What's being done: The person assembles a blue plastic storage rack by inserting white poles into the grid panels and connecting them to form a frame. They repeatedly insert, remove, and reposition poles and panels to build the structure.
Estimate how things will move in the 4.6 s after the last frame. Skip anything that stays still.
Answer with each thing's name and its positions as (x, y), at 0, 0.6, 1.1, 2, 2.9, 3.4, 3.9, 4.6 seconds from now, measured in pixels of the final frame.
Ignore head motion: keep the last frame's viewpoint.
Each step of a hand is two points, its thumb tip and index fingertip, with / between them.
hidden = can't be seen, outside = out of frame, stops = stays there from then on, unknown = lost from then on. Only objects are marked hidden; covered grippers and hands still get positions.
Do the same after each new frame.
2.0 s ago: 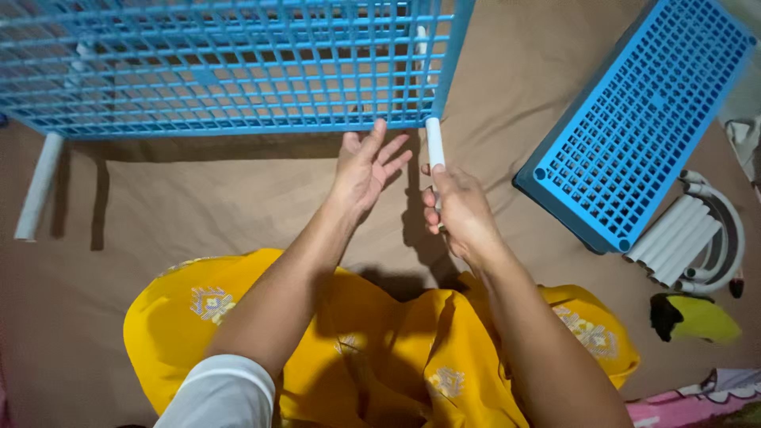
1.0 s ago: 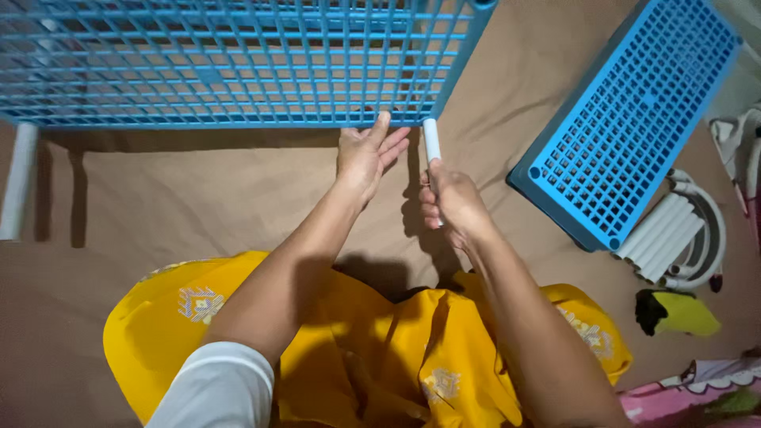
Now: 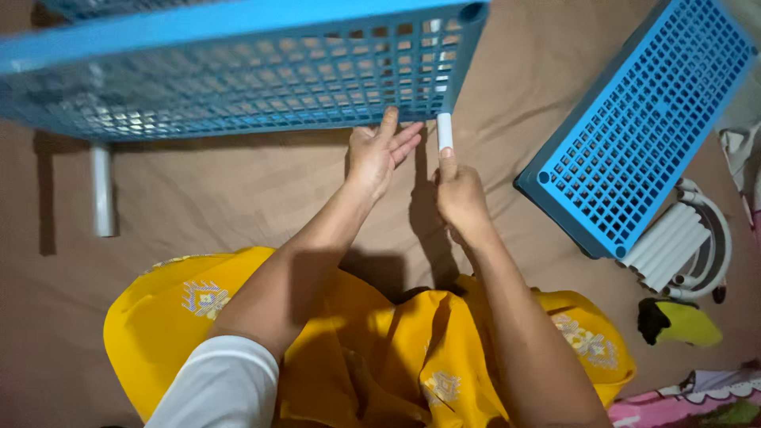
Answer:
blue plastic rack frame: (256, 53) (243, 47) (240, 52) (251, 54) (317, 63) stops
short white pole: (446, 166) (441, 173) (439, 176) (446, 180) (543, 167) (701, 268) (708, 280) (702, 277)
left hand: (392, 107)/(394, 109) (392, 105)/(383, 106) (392, 106)/(384, 107) (393, 115)/(396, 118) (546, 136)/(540, 123) (642, 262)/(647, 249) (631, 300)/(634, 286) (617, 295)/(629, 280)
right hand: (446, 146)/(435, 187) (453, 150)/(438, 178) (452, 151)/(439, 177) (455, 173)/(434, 191) (538, 203)/(535, 196) (665, 285)/(692, 288) (672, 280)/(693, 279) (671, 274)/(672, 271)

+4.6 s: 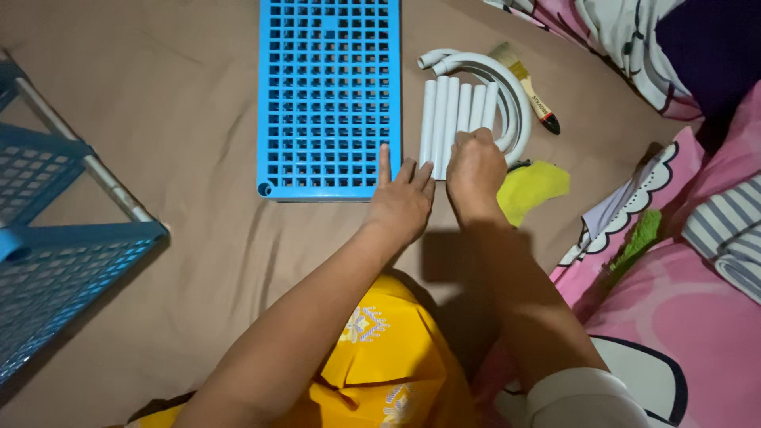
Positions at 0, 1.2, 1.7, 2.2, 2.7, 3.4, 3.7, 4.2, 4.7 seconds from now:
blue plastic rack frame: (53, 220) outside outside outside outside outside outside outside outside
short white pole: hidden outside outside outside (26, 392) (98, 320) (113, 323) (37, 333) (21, 338)
left hand: (421, 201)/(429, 178) outside outside outside outside (34, 349)/outside (64, 364)/(39, 348) (17, 337)/outside (11, 334)/outside
right hand: (458, 145)/(458, 141) (22, 302)/outside (12, 201)/outside outside outside (122, 337)/(137, 325) (135, 334)/(145, 319) (64, 339)/(65, 315) (41, 351)/(50, 326)

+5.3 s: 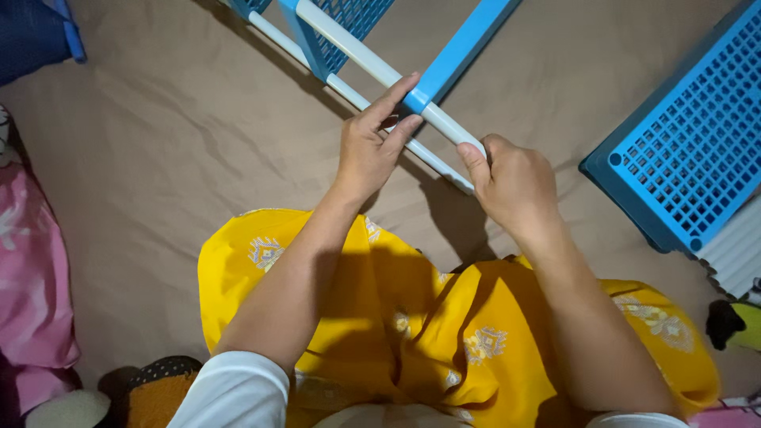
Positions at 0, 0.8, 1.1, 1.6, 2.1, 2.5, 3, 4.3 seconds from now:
short white pole: (458, 134) (463, 137) (473, 157) (474, 170) (473, 168) (477, 164) (489, 152) (738, 246)
left hand: (419, 120)/(413, 76) (419, 119)/(415, 72) (413, 141)/(390, 124) (436, 159)/(435, 138) (430, 157)/(430, 142) (427, 156)/(427, 146) (428, 132)/(431, 122) (635, 263)/(650, 249)
right hand: (458, 148)/(481, 168) (474, 155)/(492, 167) (492, 174)/(495, 181) (496, 188)/(498, 171) (506, 188)/(506, 169) (515, 179)/(513, 159) (546, 179)/(544, 162) (686, 264)/(714, 261)

